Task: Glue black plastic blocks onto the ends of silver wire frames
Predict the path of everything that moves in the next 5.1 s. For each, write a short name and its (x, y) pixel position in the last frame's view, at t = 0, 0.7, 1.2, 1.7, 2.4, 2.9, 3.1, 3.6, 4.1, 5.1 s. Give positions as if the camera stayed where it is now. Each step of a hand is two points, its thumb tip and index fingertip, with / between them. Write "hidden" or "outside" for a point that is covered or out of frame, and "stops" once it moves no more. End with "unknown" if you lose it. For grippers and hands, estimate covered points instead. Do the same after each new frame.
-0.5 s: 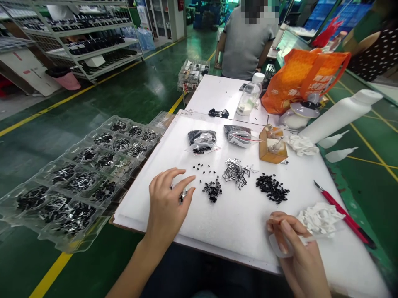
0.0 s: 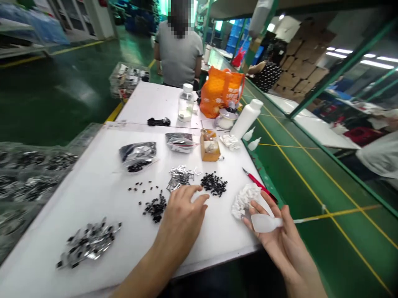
translucent glue bottle with long nozzle: (266, 223) (283, 216) hidden hidden (300, 227) (280, 206) (299, 213) (284, 205) (287, 257) (271, 250)
silver wire frame: hidden hidden hidden hidden (188, 186) (183, 218) (175, 229) (180, 235) (196, 242) (199, 251)
left hand: (203, 204)/(210, 200) (219, 189)/(219, 187) (172, 198)/(176, 195) (180, 189)/(187, 194) (187, 191)/(191, 195) (184, 215)/(183, 207) (175, 229)/(171, 217) (176, 240)/(168, 224) (193, 248)/(187, 232) (197, 256)/(194, 235)
right hand: (284, 201)/(263, 194) (278, 209)/(275, 210) (259, 197)/(253, 192) (261, 203)/(252, 198) (287, 208)/(278, 202) (279, 203)/(278, 191) (278, 203)/(278, 202) (276, 197)/(266, 198) (321, 277)/(262, 240) (295, 249)/(249, 237)

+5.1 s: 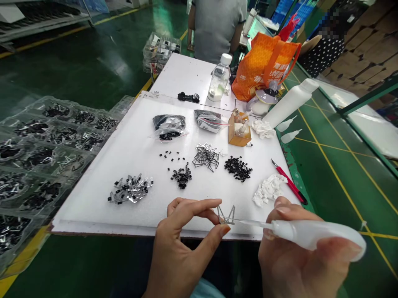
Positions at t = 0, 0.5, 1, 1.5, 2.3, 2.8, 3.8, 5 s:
translucent glue bottle with long nozzle: (314, 236) (311, 234) (310, 233) (318, 239) (315, 237) (325, 236) (322, 236) (220, 175)
silver wire frame: (226, 217) (224, 216) (224, 216) (225, 215) (224, 215) (224, 213) (224, 212) (198, 215)
left hand: (223, 221)/(223, 202) (221, 220)/(222, 202) (220, 219)/(223, 201) (220, 221)/(223, 203) (221, 218)/(222, 201) (219, 217)/(219, 201) (220, 217)/(220, 201) (193, 218)/(195, 204)
right hand: (351, 242)/(285, 218) (344, 243)/(281, 217) (348, 250)/(279, 215) (360, 258)/(285, 221) (359, 256)/(285, 221) (378, 257)/(294, 219) (372, 257)/(293, 220) (212, 177)/(210, 175)

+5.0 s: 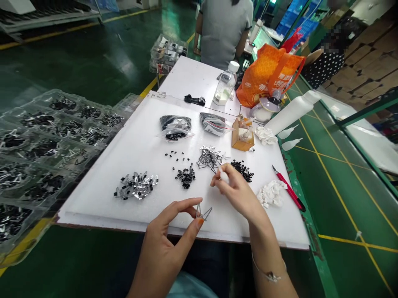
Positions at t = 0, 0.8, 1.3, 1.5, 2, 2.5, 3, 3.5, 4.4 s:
translucent glue bottle with long nozzle: (225, 177) (226, 167) (257, 202) (261, 208) (265, 214) (266, 220) (264, 221) (264, 227) (255, 225)
silver wire frame: (203, 214) (192, 207) (201, 202) (204, 203) (211, 206) (218, 209) (221, 209) (225, 212) (233, 215)
small black plastic block: hidden hidden (246, 202) (249, 209) (260, 214) (245, 213) (245, 209) (244, 215) (232, 218)
left hand: (198, 216)/(201, 203) (191, 206)/(193, 192) (199, 203)/(200, 188) (201, 203)/(202, 190) (210, 208)/(208, 194) (215, 211)/(220, 204) (218, 210)/(222, 207) (223, 215)/(227, 212) (229, 220)/(237, 209)
right hand: (216, 179)/(215, 177) (204, 169)/(209, 172) (247, 202)/(244, 202) (251, 211)/(248, 208) (262, 215)/(259, 213) (247, 213)/(245, 205) (246, 207)/(244, 204) (242, 215)/(249, 216) (230, 219)/(233, 220)

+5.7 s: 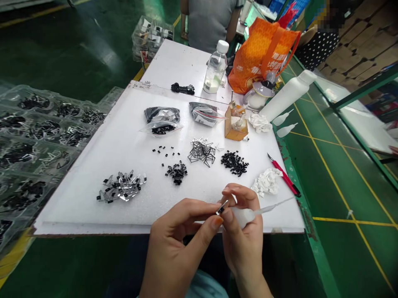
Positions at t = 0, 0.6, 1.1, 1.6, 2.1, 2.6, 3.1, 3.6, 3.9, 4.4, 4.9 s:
translucent glue bottle with long nozzle: (245, 217) (256, 122) (257, 121) (267, 196) (291, 162) (257, 154) (250, 178) (253, 176) (254, 207) (248, 225) (244, 223)
silver wire frame: (221, 209) (203, 210) (198, 216) (196, 208) (196, 208) (197, 211) (205, 212) (206, 212) (203, 201) stops
small black plastic block: (219, 212) (197, 201) (194, 204) (193, 200) (192, 200) (192, 205) (201, 201) (201, 202) (195, 196) stops
small black plastic block: hidden hidden hidden hidden hidden hidden hidden hidden (241, 184) (244, 200) (234, 201)
thin metal needle: (232, 103) (232, 103) (243, 110) (211, 188) (267, 156) hidden hidden hidden hidden hidden hidden
left hand: (223, 213)/(223, 211) (198, 199)/(197, 203) (194, 202)/(193, 209) (198, 196)/(195, 204) (199, 199)/(194, 205) (196, 201)/(193, 209) (209, 197)/(204, 205) (202, 195)/(200, 195) (205, 194)/(197, 182) (208, 197)/(199, 197) (209, 200)/(199, 196)
right hand: (222, 212)/(232, 197) (236, 117)/(237, 117) (244, 111)/(242, 116) (274, 170)/(257, 177) (297, 135)/(283, 140) (238, 144)/(233, 141) (238, 175)/(239, 175) (240, 171)/(243, 175) (248, 178)/(240, 178) (248, 193)/(241, 198) (233, 201)/(232, 196)

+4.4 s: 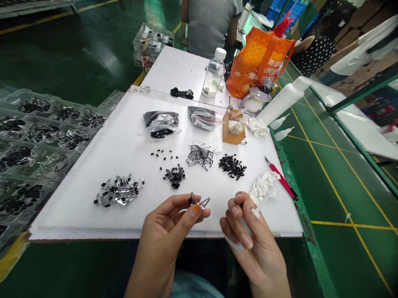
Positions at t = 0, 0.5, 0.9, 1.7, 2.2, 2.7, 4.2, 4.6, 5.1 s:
translucent glue bottle with long nozzle: (244, 229) (240, 227) (240, 228) (237, 229) (239, 227) (239, 228) (268, 200) (289, 173) (257, 144)
silver wire frame: (199, 203) (201, 203) (206, 206) (215, 214) (216, 214) (212, 210) (192, 205) (190, 203) (187, 208)
small black plastic block: (190, 200) (192, 202) (198, 207) (208, 218) (211, 220) (207, 213) (182, 208) (180, 207) (178, 213)
small black plastic block: (239, 204) (231, 205) (223, 211) (221, 214) (221, 212) (218, 208) (200, 205) (198, 204) (195, 206)
thin metal needle: hidden hidden hidden hidden hidden hidden (221, 196) (263, 162) hidden
left hand: (205, 201)/(196, 201) (206, 204)/(196, 200) (207, 210)/(199, 212) (209, 220)/(213, 219) (210, 221)/(217, 220) (212, 215)/(208, 216) (192, 206)/(183, 211) (190, 204)/(182, 209) (184, 208)/(176, 218)
right hand: (243, 197)/(237, 203) (229, 205)/(229, 200) (222, 208)/(226, 211) (220, 217)/(224, 216) (221, 212)/(227, 212) (217, 215)/(226, 200) (277, 173)/(260, 184) (304, 142)/(282, 150) (236, 135)/(235, 124)

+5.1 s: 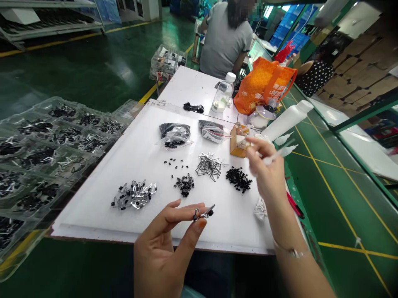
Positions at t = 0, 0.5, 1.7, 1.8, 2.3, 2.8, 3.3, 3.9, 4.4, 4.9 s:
translucent glue bottle with long nozzle: (266, 160) (249, 223) (250, 219) (251, 221) (250, 225) (249, 223) (253, 222) (275, 219) (331, 233) (333, 216)
silver wire frame: (203, 214) (220, 223) (211, 208) (200, 207) (128, 198) hidden hidden hidden hidden hidden
small black plastic block: (195, 218) (213, 226) (208, 206) (197, 203) hidden hidden hidden hidden hidden hidden
small black plastic block: (210, 213) (226, 220) (209, 213) (198, 211) hidden hidden hidden hidden hidden hidden
silver wire frame: hidden hidden hidden hidden hidden hidden hidden (203, 190) (201, 201) (210, 214)
left hand: (200, 214)/(193, 222) (210, 224)/(217, 222) (206, 210)/(210, 198) (197, 208)/(201, 194) (136, 196)/(134, 187) (167, 186)/(169, 172) (209, 177)/(208, 165) (203, 185)/(201, 188) (202, 200)/(198, 200) (207, 211)/(201, 203)
right hand: (247, 150)/(246, 140) (220, 227)/(221, 218) (245, 198)/(242, 196) (247, 202)/(244, 199) (243, 204)/(241, 201) (243, 203)/(241, 201) (246, 204)/(241, 202) (284, 208)/(273, 194) (314, 218)/(314, 215) (330, 202)/(310, 200)

